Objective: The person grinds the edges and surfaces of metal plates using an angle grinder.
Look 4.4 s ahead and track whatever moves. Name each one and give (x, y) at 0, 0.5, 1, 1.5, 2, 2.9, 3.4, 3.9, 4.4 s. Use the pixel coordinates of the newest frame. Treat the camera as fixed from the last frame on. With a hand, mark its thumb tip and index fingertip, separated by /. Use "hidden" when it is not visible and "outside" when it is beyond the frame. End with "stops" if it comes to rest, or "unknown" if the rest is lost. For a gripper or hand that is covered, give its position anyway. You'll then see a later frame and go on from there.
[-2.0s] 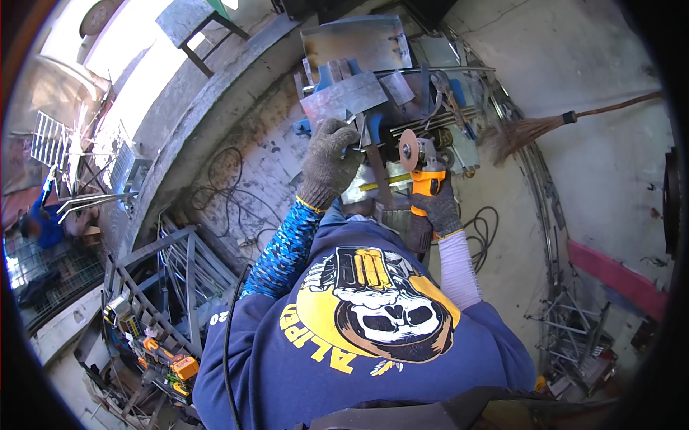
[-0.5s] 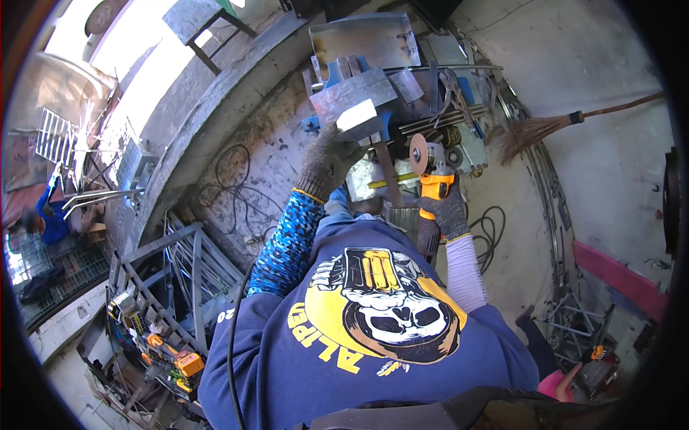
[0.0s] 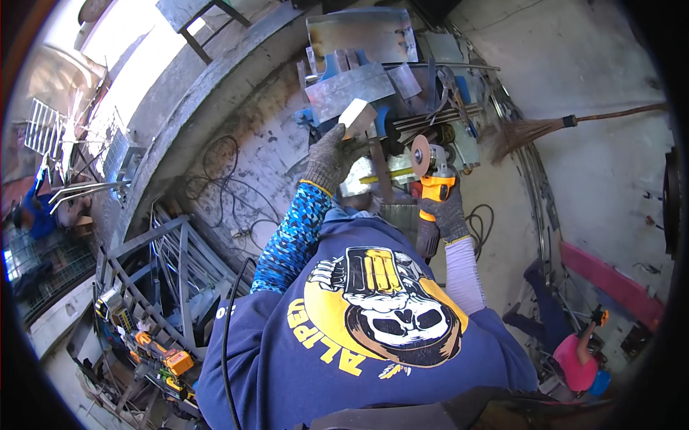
yellow and black angle grinder: (436, 186) (438, 188) (436, 189) (438, 188) (449, 183) (459, 193) (460, 192) (459, 195) (457, 203)
small tapered metal plate: (356, 117) (351, 124) (353, 125) (348, 133) (335, 131) (354, 118) (372, 123) (381, 129) (360, 132)
left hand: (340, 124)/(351, 126) (341, 134)/(348, 135) (357, 153)/(357, 144) (351, 140)/(348, 136) (352, 154)/(348, 130) (343, 123)/(344, 116) (365, 134)/(362, 125) (360, 118)/(363, 108) (343, 111)/(362, 110)
right hand: (421, 201)/(439, 170) (423, 204)/(441, 174) (422, 205)/(439, 176) (423, 204)/(440, 175) (440, 190)/(447, 168) (473, 201)/(456, 181) (470, 202)/(457, 180) (459, 201)/(457, 180) (457, 206)/(450, 191)

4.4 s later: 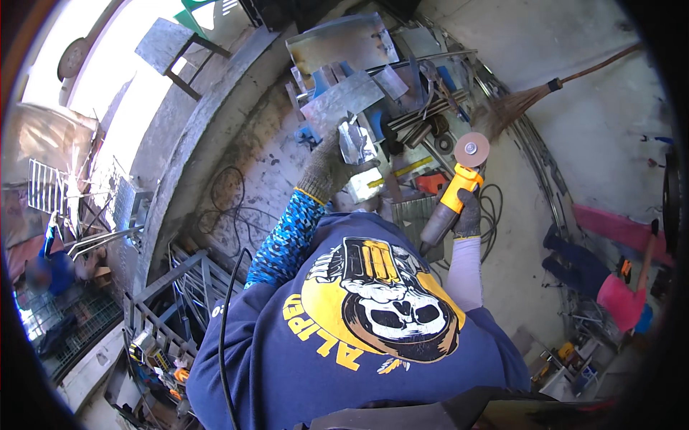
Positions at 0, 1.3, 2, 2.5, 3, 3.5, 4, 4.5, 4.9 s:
yellow and black angle grinder: (461, 189) (412, 160) (409, 169) (429, 166) (412, 159) (423, 175) (424, 173) (425, 157) (422, 160)
small tapered metal plate: (354, 142) (362, 151) (360, 142) (366, 139) (364, 147) (360, 146) (360, 146) (363, 152) (366, 152)
left hand: (335, 126)/(352, 121) (369, 174)/(364, 166) (361, 166)/(363, 151) (359, 156)/(368, 146) (365, 176)/(368, 157) (354, 157)/(362, 149) (352, 150)/(357, 146) (352, 152)/(361, 152) (355, 151)/(361, 161)
right hand: (461, 192)/(452, 180) (418, 179)/(426, 136) (409, 185)/(422, 146) (423, 185)/(443, 146) (413, 177)/(424, 138) (416, 197)/(426, 151) (416, 195)/(426, 150) (424, 178)/(441, 139) (419, 176)/(436, 142)

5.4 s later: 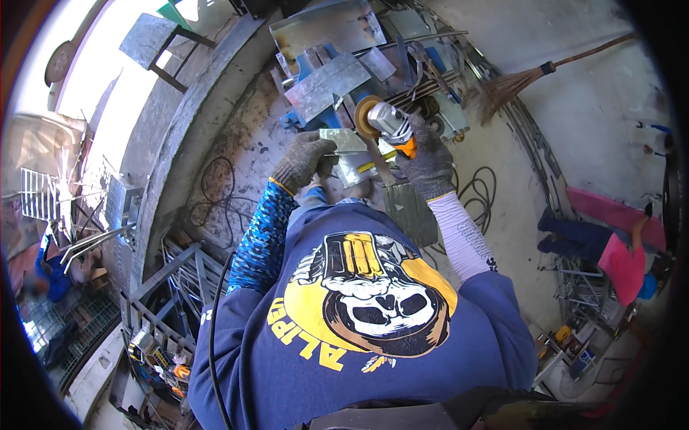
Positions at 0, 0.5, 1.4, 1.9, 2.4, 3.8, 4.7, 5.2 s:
yellow and black angle grinder: (399, 137) (396, 137) (402, 149) (387, 159) (430, 166) (449, 168) (445, 168) (442, 169)
small tapered metal plate: (342, 141) (332, 138) (335, 136) (330, 122) (294, 108) (313, 117) (328, 109) (343, 114)
left hand: (332, 144)/(333, 153) (320, 143)/(325, 148) (323, 139)/(329, 124) (316, 130)/(320, 120) (292, 107)/(302, 112) (319, 129)/(313, 133) (336, 114)/(320, 106) (344, 118)/(344, 109)
right hand: (401, 155)/(414, 117) (402, 159)/(404, 116) (399, 174)/(411, 125) (391, 181)/(395, 133) (420, 173)/(440, 146) (441, 175)/(454, 149) (438, 175)/(448, 149) (435, 177)/(446, 150)

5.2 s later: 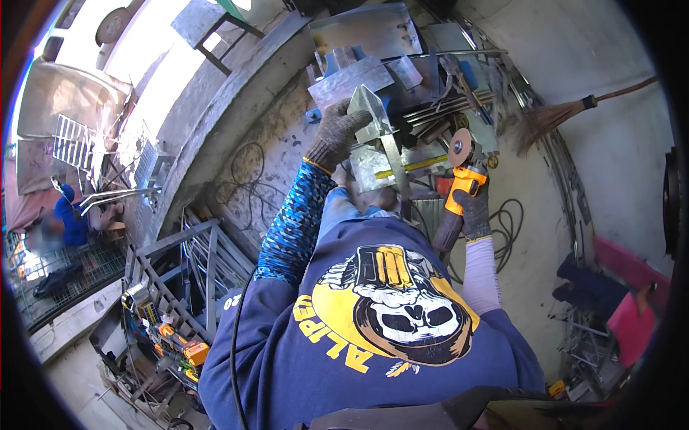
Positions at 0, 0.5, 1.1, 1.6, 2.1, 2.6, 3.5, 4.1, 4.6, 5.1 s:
yellow and black angle grinder: (464, 186) (468, 181) (465, 180) (460, 183) (457, 182) (438, 179) (420, 185) (437, 150) (430, 145) (456, 172)
small tapered metal plate: (368, 113) (374, 149) (378, 158) (362, 120) (367, 117) (373, 128) (363, 122) (379, 140) (377, 139) (359, 121)
left hand: (368, 116)/(371, 108) (378, 164)/(380, 139) (376, 169)/(384, 129) (364, 138)/(342, 99) (362, 119)/(358, 113) (359, 124)/(355, 116) (348, 123)/(347, 116) (362, 140)/(365, 141) (358, 140)/(362, 145) (346, 119)/(351, 119)
right hand: (455, 193)/(471, 168) (454, 187)/(478, 159) (452, 188)/(477, 158) (446, 193)/(471, 161) (442, 195)/(467, 162) (426, 197)/(451, 152) (419, 203)/(432, 155) (430, 167)/(455, 134) (425, 164)/(444, 129) (446, 174)/(468, 151)

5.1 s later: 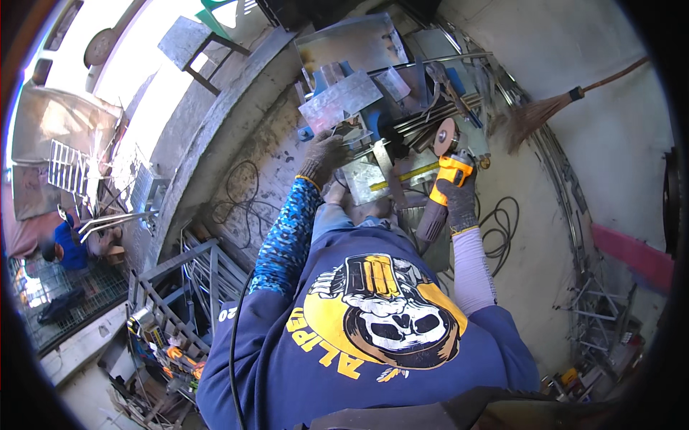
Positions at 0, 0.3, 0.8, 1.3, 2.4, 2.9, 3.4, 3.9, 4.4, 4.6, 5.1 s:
yellow and black angle grinder: (449, 178) (449, 202) (434, 231) (436, 250) (477, 178) (487, 155) (479, 151) (482, 153) (482, 151) (481, 149) (483, 145)
small tapered metal plate: (350, 137) (356, 131) (365, 137) (367, 137) (355, 126) stops
left hand: (337, 136)/(342, 135) (349, 137)/(350, 142) (360, 148)/(346, 148) (356, 139)/(350, 136) (438, 222)/(437, 201) (326, 214)/(318, 208) (332, 215)/(324, 214) (333, 217)/(326, 214) (328, 208)/(323, 205) (314, 190)/(313, 186) (315, 124)/(315, 111)
right hand: (439, 181)/(459, 157) (464, 209)/(453, 187) (450, 246)/(447, 221) (443, 255)/(442, 239) (456, 178)/(466, 180) (471, 155)/(475, 161) (466, 155)/(471, 157) (467, 155)/(475, 161) (469, 154)/(474, 161) (470, 153)/(474, 161) (475, 169)/(487, 175)

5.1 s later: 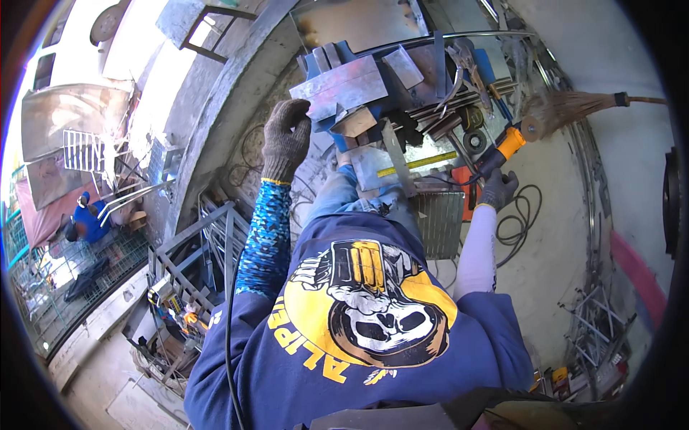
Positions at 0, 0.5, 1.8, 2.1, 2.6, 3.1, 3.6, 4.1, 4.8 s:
small tapered metal plate: (354, 123) (361, 123) (362, 126) (363, 126) (365, 132) (369, 142) (363, 141) (360, 140) (356, 140)
left hand: (308, 119)/(308, 104) (350, 110)/(337, 74) (320, 96)/(318, 90) (307, 86)/(313, 86) (304, 91)/(313, 89) (295, 95)/(300, 97) stops
right hand: (497, 166)/(509, 173) (376, 134)/(401, 123) (380, 135)/(397, 126) (382, 136)/(394, 131) (386, 142)/(393, 139) (380, 148)/(388, 144) (374, 146)/(382, 142) stops

